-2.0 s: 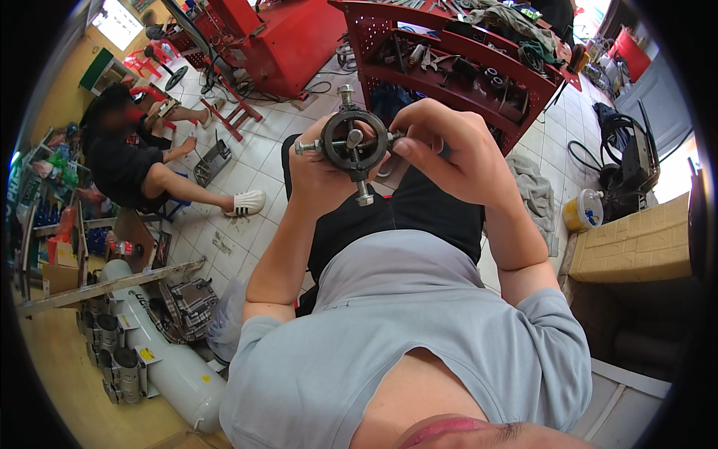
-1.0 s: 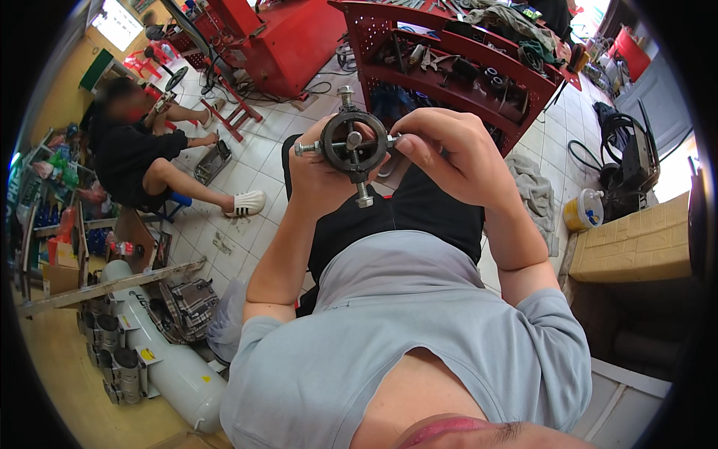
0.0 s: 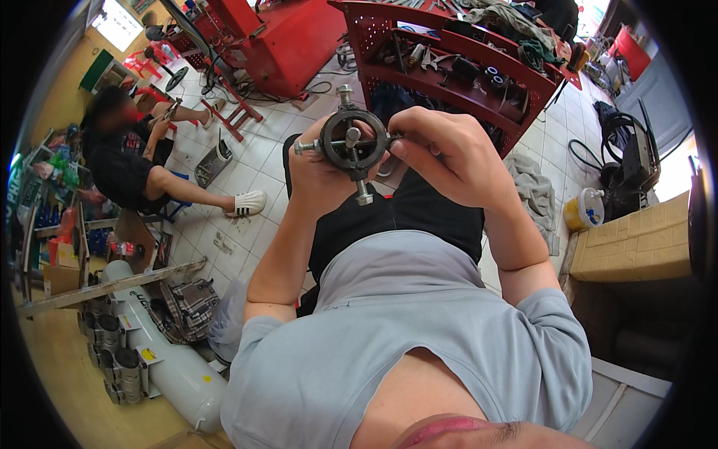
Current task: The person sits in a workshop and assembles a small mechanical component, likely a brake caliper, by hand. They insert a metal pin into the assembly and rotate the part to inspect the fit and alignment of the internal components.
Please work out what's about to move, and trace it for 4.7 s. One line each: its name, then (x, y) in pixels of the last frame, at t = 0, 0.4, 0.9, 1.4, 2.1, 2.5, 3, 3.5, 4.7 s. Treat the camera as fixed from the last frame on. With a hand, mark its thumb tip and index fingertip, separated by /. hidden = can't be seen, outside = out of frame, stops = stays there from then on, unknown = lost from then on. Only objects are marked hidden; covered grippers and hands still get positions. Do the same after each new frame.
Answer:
metal puller with four side bolts and a central rod: (353, 140) (352, 140) (349, 134) (353, 127) (362, 123) stops
left hand: (384, 158)/(367, 130) (383, 158)/(366, 130) (384, 155)/(365, 128) (390, 154)/(376, 122) (393, 144)/(383, 121) stops
right hand: (393, 147)/(395, 134) (395, 146)/(396, 135) (388, 145)/(390, 121) (399, 153)/(388, 117) (389, 120)/(390, 109) (390, 118)/(393, 107) (394, 122)/(392, 105) (394, 120)/(390, 107) (388, 112)/(388, 113)

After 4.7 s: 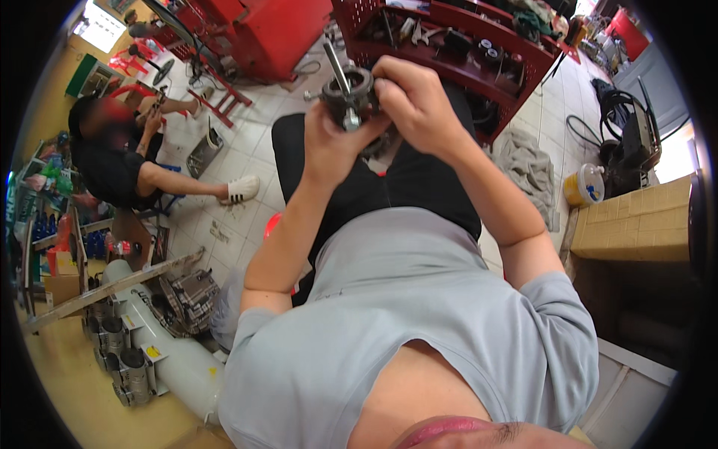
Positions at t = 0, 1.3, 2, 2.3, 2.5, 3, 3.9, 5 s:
metal puller with four side bolts and a central rod: (349, 99) (376, 120) (370, 135) (373, 122) (371, 107) (360, 64) (371, 89) (374, 115)
small silver nut: hidden hidden (382, 155) (374, 136) (360, 94) (366, 27) (390, 65) (396, 118)
left hand: (386, 116)/(376, 100) (382, 120)/(375, 126) (381, 127)/(373, 139) (382, 118)/(372, 126) (380, 106)/(364, 110) (376, 73)/(355, 51) (390, 108)/(370, 57) (392, 131)/(375, 89)
right hand: (375, 85)/(375, 87) (388, 155)/(390, 153) (384, 162)/(384, 158) (373, 138)/(375, 136) (360, 95)/(361, 96) (374, 30)/(364, 21) (393, 77)/(383, 53) (374, 137)/(398, 106)

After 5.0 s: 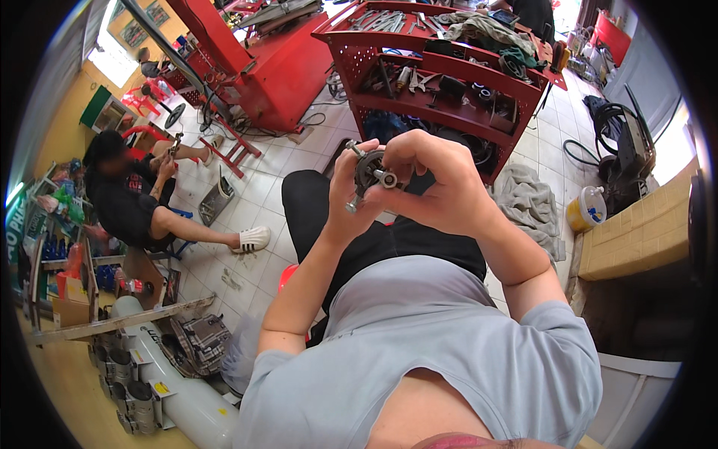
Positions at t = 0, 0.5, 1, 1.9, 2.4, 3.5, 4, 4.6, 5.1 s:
metal puller with four side bolts and a central rod: (374, 173) (378, 175) (397, 184) (362, 154) (360, 157) (352, 150) (367, 160) (380, 167) (380, 171)
small silver nut: (389, 180) (397, 185) (424, 194) (359, 140) (358, 144) (339, 130) (363, 145) (398, 158) (396, 169)
left hand: (390, 187)/(373, 148) (395, 191)/(376, 152) (404, 197)/(393, 160) (379, 172)/(355, 128) (376, 175)/(352, 130) (374, 169)/(350, 126) (385, 181)/(366, 130) (391, 190)/(377, 138) (388, 197)/(378, 138)
right hand: (371, 198)/(390, 169) (373, 200)/(387, 159) (371, 186)/(398, 157) (397, 210)/(381, 135) (390, 186)/(370, 156) (392, 180)/(380, 170) (395, 183)/(384, 149) (398, 170)/(381, 146) (407, 182)/(386, 158)

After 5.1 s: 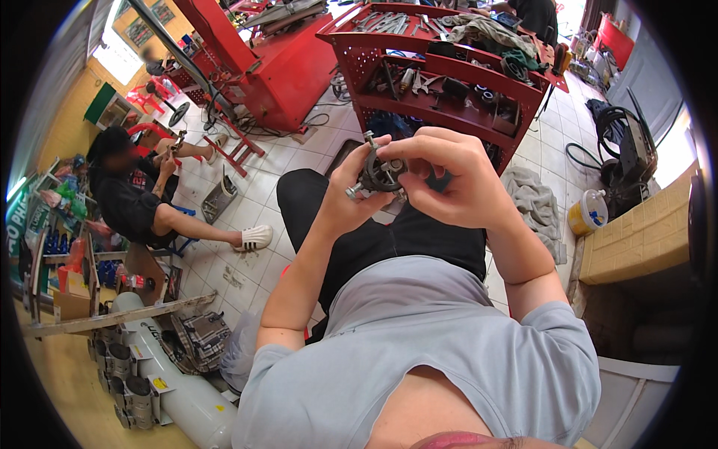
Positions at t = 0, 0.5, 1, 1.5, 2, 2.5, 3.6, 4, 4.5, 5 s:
metal puller with four side bolts and a central rod: (383, 169) (382, 170) (383, 172) (386, 167) (387, 170) (404, 162) (395, 169) (396, 173) (387, 168) (392, 175)
small silver nut: (397, 166) (396, 163) (397, 167) (390, 159) (392, 162) (421, 150) (413, 160) (411, 171) (396, 166) (401, 171)
right hand: (407, 180)/(387, 155) (401, 172)/(391, 152) (399, 176)/(391, 155) (439, 145)/(428, 108) (430, 146)/(419, 133) (597, 130)/(629, 102) unknown

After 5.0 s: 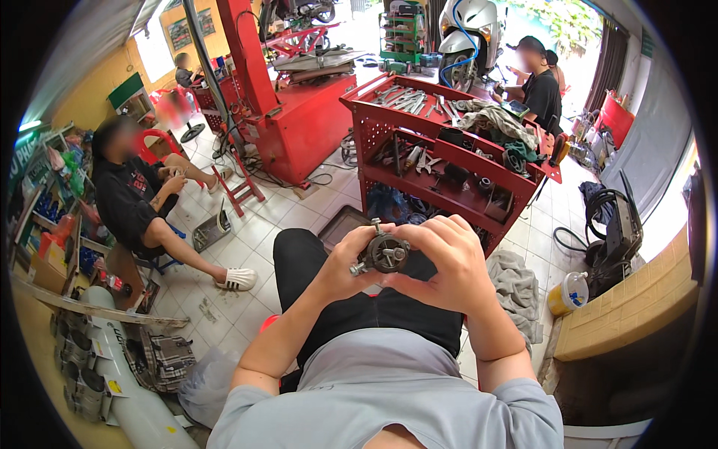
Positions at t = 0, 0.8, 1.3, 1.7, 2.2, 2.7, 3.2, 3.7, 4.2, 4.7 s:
metal puller with four side bolts and a central rod: (387, 254) (382, 251) (389, 255) (387, 256) (392, 260) (394, 264) (397, 270) (399, 273) stops
small silver nut: (398, 255) (394, 254) (399, 258) (400, 260) (404, 264) (407, 270) (417, 280) (415, 282) (415, 282) (420, 283)
left hand: (387, 272)/(387, 226) (384, 269)/(384, 220) (388, 275)/(388, 225) (390, 277)/(392, 227) (392, 282)/(398, 231) (394, 284)/(400, 234) (397, 288)/(407, 240) stops
right hand: (388, 274)/(403, 239) (399, 267)/(387, 246) (404, 277)/(412, 257) (405, 266)/(408, 253) (410, 275)/(413, 261) (395, 282)/(413, 262) (383, 288)/(421, 268) (388, 317)/(423, 273) outside outside

